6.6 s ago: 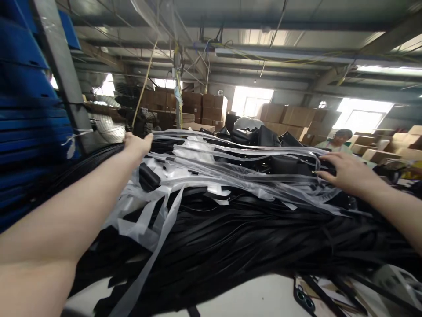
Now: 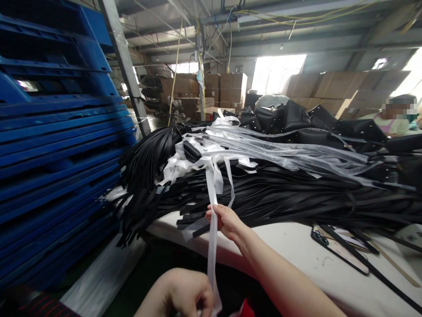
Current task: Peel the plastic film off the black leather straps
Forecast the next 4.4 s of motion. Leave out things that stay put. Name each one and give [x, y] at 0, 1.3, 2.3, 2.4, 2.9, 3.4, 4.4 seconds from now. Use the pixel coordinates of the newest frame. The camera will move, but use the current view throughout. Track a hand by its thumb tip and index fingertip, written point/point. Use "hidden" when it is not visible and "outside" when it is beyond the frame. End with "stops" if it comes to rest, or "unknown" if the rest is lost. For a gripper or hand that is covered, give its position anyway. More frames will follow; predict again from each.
translucent plastic sleeve: [213, 238] [221, 246] [221, 257] [221, 259] [228, 246] [233, 246] [236, 239]
right hand: [212, 203]/[210, 207] [205, 206]/[202, 212] [226, 239]/[221, 245] [226, 241]/[221, 248] [223, 256]/[221, 262] [238, 243]/[231, 244] [238, 246]/[233, 248]

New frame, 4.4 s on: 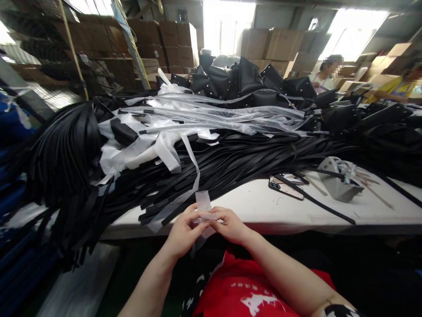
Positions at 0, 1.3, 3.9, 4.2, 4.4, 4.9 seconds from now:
translucent plastic sleeve: [204, 216] [193, 219] hidden [177, 217] [163, 223] [198, 235]
pair of black leather straps: hidden [229, 187] [221, 177] [254, 201] [221, 199] [229, 206]
left hand: [208, 222]/[211, 217] [198, 217]/[198, 219] unknown
right hand: [206, 222]/[202, 225] [223, 196]/[221, 194] [228, 146]/[225, 163] [213, 236]/[209, 243] [230, 176]/[216, 193] [228, 181]/[223, 199]

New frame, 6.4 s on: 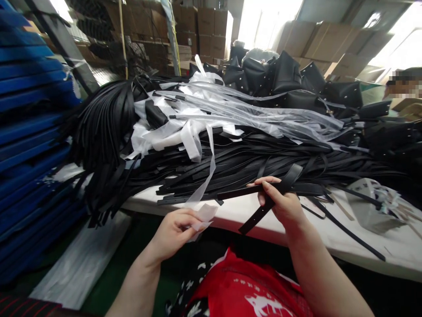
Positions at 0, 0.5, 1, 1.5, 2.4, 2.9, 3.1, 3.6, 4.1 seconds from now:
translucent plastic sleeve: [203, 217] [205, 220] [209, 229] [211, 225] [214, 230] [208, 226] [195, 224] [216, 232] [214, 235]
pair of black leather straps: [264, 194] [258, 197] [253, 200] [262, 199] [255, 197] [256, 202] [304, 189] [266, 207] [262, 208]
left hand: [202, 225]/[206, 228] [206, 227]/[206, 233] [214, 230]/[212, 239] [213, 229]/[211, 236] [221, 232]/[216, 244] [214, 225]/[211, 234] [203, 219]/[202, 226] [224, 235]/[221, 240] [225, 235]/[222, 241]
right hand: [263, 183]/[256, 183] [255, 189]/[249, 191] [248, 192]/[242, 195] [262, 187]/[255, 189] [239, 201]/[235, 202] [253, 203]/[240, 227] outside/[340, 177] [339, 202]/[276, 206] [303, 199]/[260, 215]

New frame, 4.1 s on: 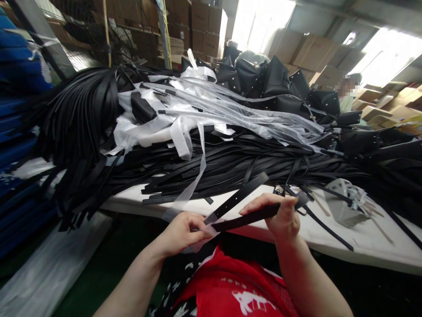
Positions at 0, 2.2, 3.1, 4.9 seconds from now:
translucent plastic sleeve: [203, 235] [220, 241] [227, 233] [224, 229]
pair of black leather straps: [251, 207] [255, 204] [249, 204] [242, 201]
left hand: [214, 235]/[211, 241] [230, 233]/[222, 246] [232, 223]/[226, 242] [234, 210]/[229, 225]
right hand: [290, 198]/[249, 213] [271, 180]/[260, 183] [262, 172]/[254, 177] [248, 178]/[240, 186]

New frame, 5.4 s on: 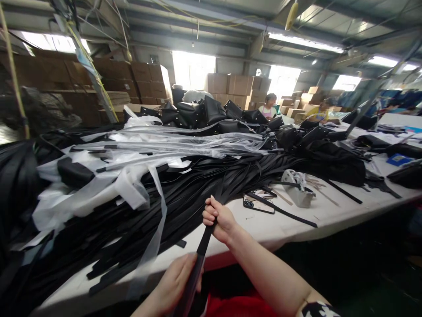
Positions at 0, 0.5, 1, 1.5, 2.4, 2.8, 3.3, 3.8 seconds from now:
translucent plastic sleeve: [189, 286] [190, 294] [187, 286] [184, 298] [186, 281] [189, 275] [180, 291] [189, 279]
pair of black leather straps: [210, 227] [215, 224] [209, 229] [218, 219] [215, 217] [222, 216] [223, 225] [222, 225]
left hand: [197, 252]/[202, 277] [202, 254]/[205, 278] [200, 245]/[206, 270] [196, 260]/[200, 283] [196, 247]/[199, 260] [196, 234]/[198, 244] [194, 244]/[194, 250] [211, 254]/[214, 254]
right hand: [209, 196]/[207, 205] [219, 187]/[218, 194] [210, 194]/[209, 203] [226, 181]/[219, 191] [205, 236]/[204, 242] [213, 237]/[210, 242] [214, 228]/[213, 233] [213, 223]/[226, 226]

